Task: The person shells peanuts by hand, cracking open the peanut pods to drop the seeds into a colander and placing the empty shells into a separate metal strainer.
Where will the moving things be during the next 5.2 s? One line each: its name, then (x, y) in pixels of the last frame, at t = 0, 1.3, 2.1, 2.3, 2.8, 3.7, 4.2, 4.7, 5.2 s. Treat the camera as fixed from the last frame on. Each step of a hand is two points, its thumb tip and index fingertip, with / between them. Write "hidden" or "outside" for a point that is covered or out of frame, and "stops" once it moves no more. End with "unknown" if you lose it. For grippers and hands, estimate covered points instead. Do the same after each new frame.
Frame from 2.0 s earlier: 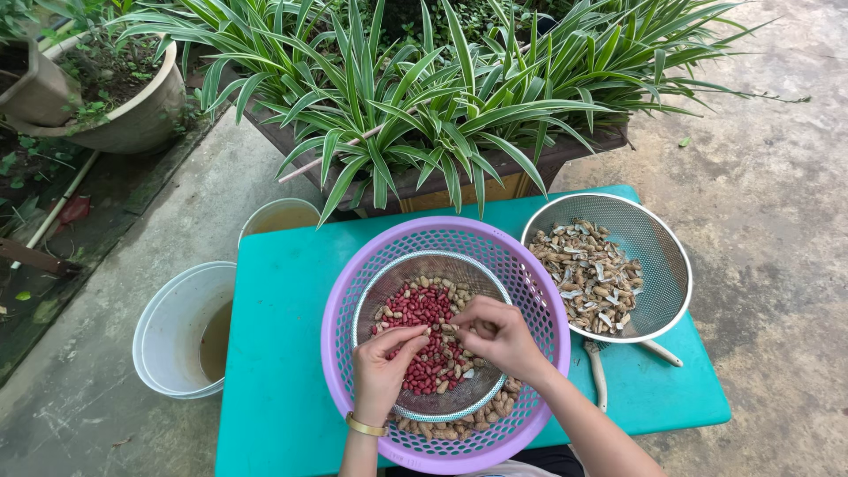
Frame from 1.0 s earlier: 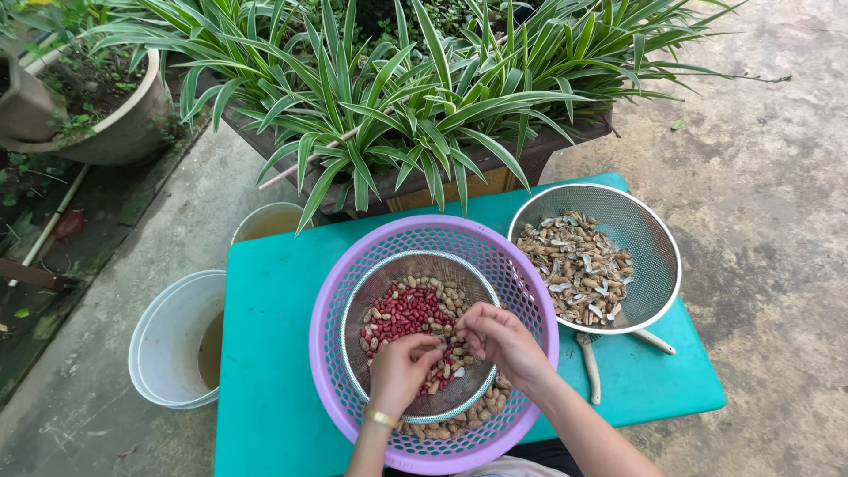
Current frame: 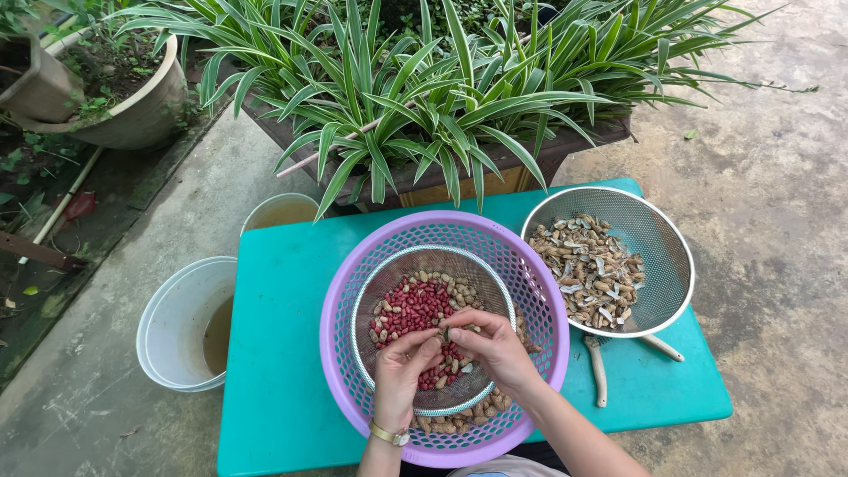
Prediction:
peanut pod: (444, 333) (462, 337) (444, 339) (450, 328) (517, 325) (582, 247) hidden hidden hidden
peanut pod: hidden hidden hidden hidden hidden hidden (480, 337) (469, 339) (460, 328)
left hand: (434, 342)/(437, 329) (455, 347)/(458, 334) (437, 344)/(445, 327) (433, 336)/(437, 318) (465, 372)/(466, 368) (483, 356)/(480, 348) (478, 347)/(478, 332) (463, 345)/(462, 336) (434, 339)/(435, 325)
right hand: (452, 335)/(445, 328) (471, 346)/(465, 336) (462, 350)/(455, 342) (468, 344)/(463, 336) (534, 326)/(523, 319) (595, 245)/(584, 241) (491, 350)/(484, 334) (474, 344)/(473, 336) (473, 338)/(469, 330)

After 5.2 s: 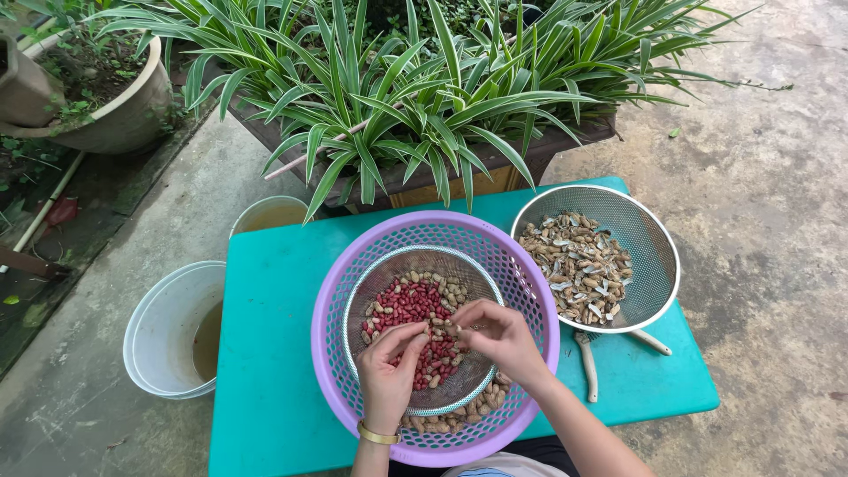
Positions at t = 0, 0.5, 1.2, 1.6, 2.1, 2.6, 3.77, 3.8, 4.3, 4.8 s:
peanut pod: hidden hidden (462, 347) (449, 342) (435, 333) (434, 327) hidden hidden hidden hidden
left hand: (423, 338)/(424, 324) (439, 341)/(438, 319) (457, 353)/(459, 344) (444, 347)/(445, 333) (429, 338)/(430, 331) (414, 330)/(415, 320) (454, 328)/(458, 321) (453, 328)/(458, 322) (441, 337)/(444, 323) (425, 335)/(429, 327)
right hand: (462, 335)/(458, 327) (464, 318)/(436, 319) (476, 338)/(471, 336) (451, 355)/(451, 348) (440, 344)/(440, 347) (442, 337)/(442, 330) (578, 235)/(592, 211) (573, 236)/(596, 208) (456, 336)/(446, 325) (446, 337)/(435, 321)

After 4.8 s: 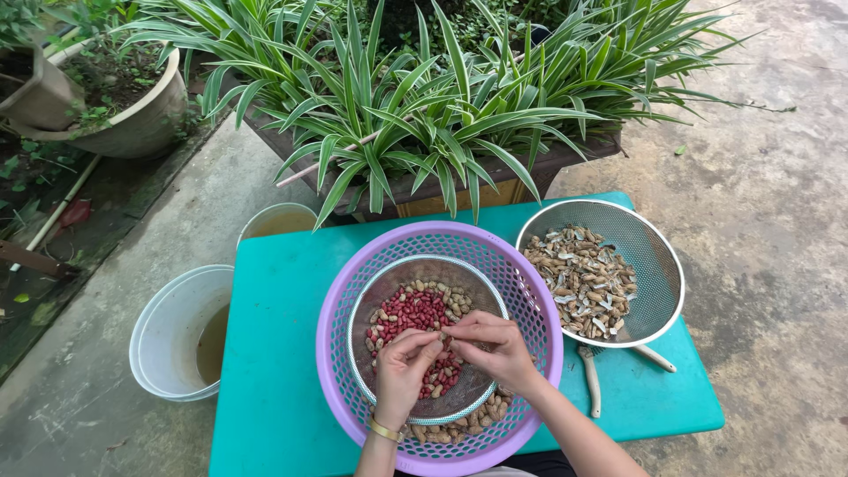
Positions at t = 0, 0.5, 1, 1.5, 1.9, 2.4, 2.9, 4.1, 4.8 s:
peanut pod: (445, 335) (479, 320) (528, 325) hidden hidden hidden hidden hidden hidden
peanut pod: hidden hidden hidden hidden (482, 319) (447, 327) (471, 353) hidden hidden
left hand: (436, 341)/(440, 334) (446, 334)/(445, 315) (469, 314)/(464, 305) (474, 332)/(469, 317) (476, 332)/(481, 313) (436, 336)/(432, 316) (455, 336)/(451, 302) (456, 359)/(453, 349) (434, 346)/(435, 336)
right hand: (456, 344)/(446, 328) (482, 317)/(466, 310) (535, 309)/(522, 315) (502, 314)/(489, 313) (497, 328)/(490, 324) (470, 337)/(460, 327) (483, 325)/(462, 328) (468, 355)/(459, 347) (455, 341)/(450, 333)

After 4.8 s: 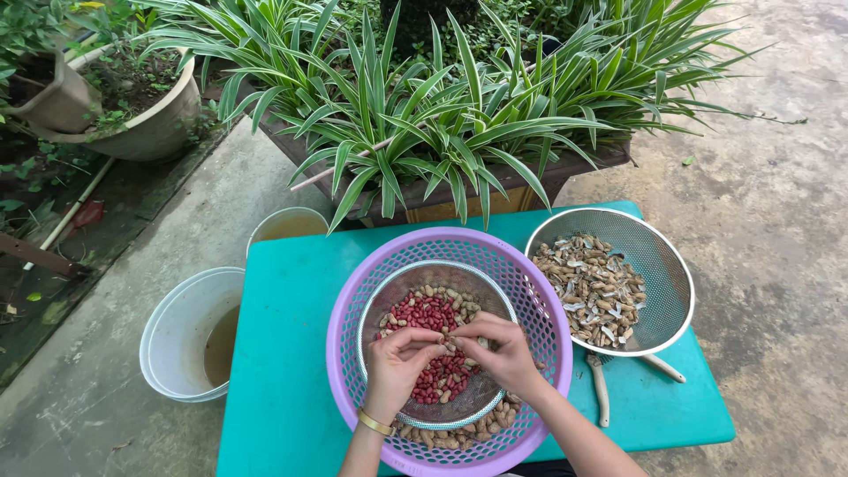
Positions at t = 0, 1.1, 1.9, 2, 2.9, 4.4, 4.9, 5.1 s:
peanut pod: hidden hidden (457, 329) (455, 333) (453, 329) (443, 333) (502, 319) (517, 322)
left hand: (439, 348)/(439, 339) (464, 307)/(462, 299) (454, 341)/(452, 323) (452, 342)/(450, 327) (429, 340)/(433, 336) (441, 339)/(441, 328) (454, 327)/(457, 319) (464, 343)/(476, 341)
right hand: (460, 343)/(454, 335) (611, 257)/(598, 245) (464, 339)/(462, 326) (461, 342)/(459, 332) (464, 330)/(467, 332) (486, 326)/(482, 330) (511, 301)/(494, 307) (525, 305)/(509, 311)

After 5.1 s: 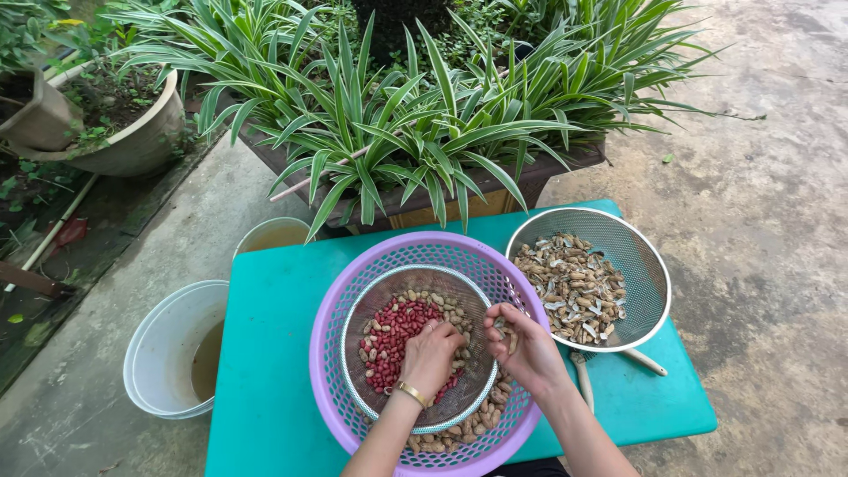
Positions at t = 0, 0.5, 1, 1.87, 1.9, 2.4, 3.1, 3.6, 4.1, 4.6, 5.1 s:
peanut pod: hidden (456, 343) (448, 355) (490, 309) (509, 297) hidden hidden hidden hidden hidden hidden
peanut pod: hidden hidden hidden hidden hidden (467, 331) (439, 345) (463, 342) hidden hidden hidden
peanut pod: hidden hidden hidden hidden hidden hidden hidden hidden (469, 348) (440, 346) (438, 348)
left hand: (450, 347)/(462, 345) (453, 353)/(455, 340) (445, 364)/(445, 354) (435, 346)/(432, 326) (437, 346)/(434, 326) (463, 349)/(465, 334) (432, 354)/(432, 337) (446, 343)/(441, 317) (461, 361)/(467, 347) (439, 357)/(438, 341) (433, 353)/(432, 339)
right hand: (508, 307)/(493, 314) (471, 351)/(463, 345) (455, 358)/(453, 351) (503, 312)/(496, 310) (517, 302)/(510, 300) (543, 288)/(538, 280) (453, 349)/(445, 342) (475, 322)/(451, 325) (498, 333)/(488, 334) (448, 359)/(444, 345) (441, 354)/(439, 343)

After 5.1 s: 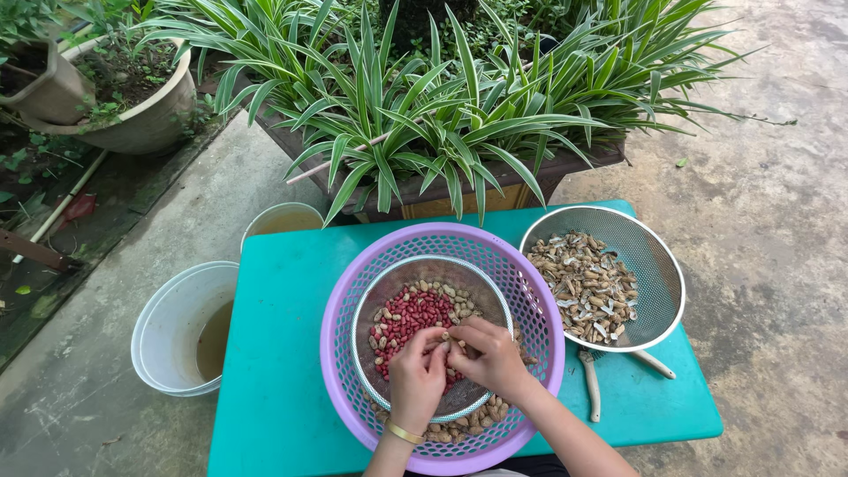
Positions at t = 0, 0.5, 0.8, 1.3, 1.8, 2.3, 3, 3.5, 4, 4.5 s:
peanut pod: (449, 339) (446, 339) (447, 333) (445, 329) (439, 330) (440, 331) (441, 319) (442, 319) (442, 323) (442, 327)
left hand: (444, 344)/(444, 330) (444, 351)/(441, 340) (446, 345)/(448, 337) (439, 339)/(441, 333) (433, 338)/(436, 336) (433, 339)/(438, 337) (428, 323)/(434, 320) (414, 325)/(411, 318) (438, 334)/(436, 319) (440, 339)/(438, 321)
right hand: (453, 345)/(451, 334) (457, 342)/(451, 336) (454, 339)/(453, 339) (455, 329)/(451, 329) (443, 331)/(442, 333) (443, 334)/(442, 328) (448, 318)/(438, 319) (459, 311)/(446, 310) (448, 316)/(447, 322) (449, 329)/(445, 325)

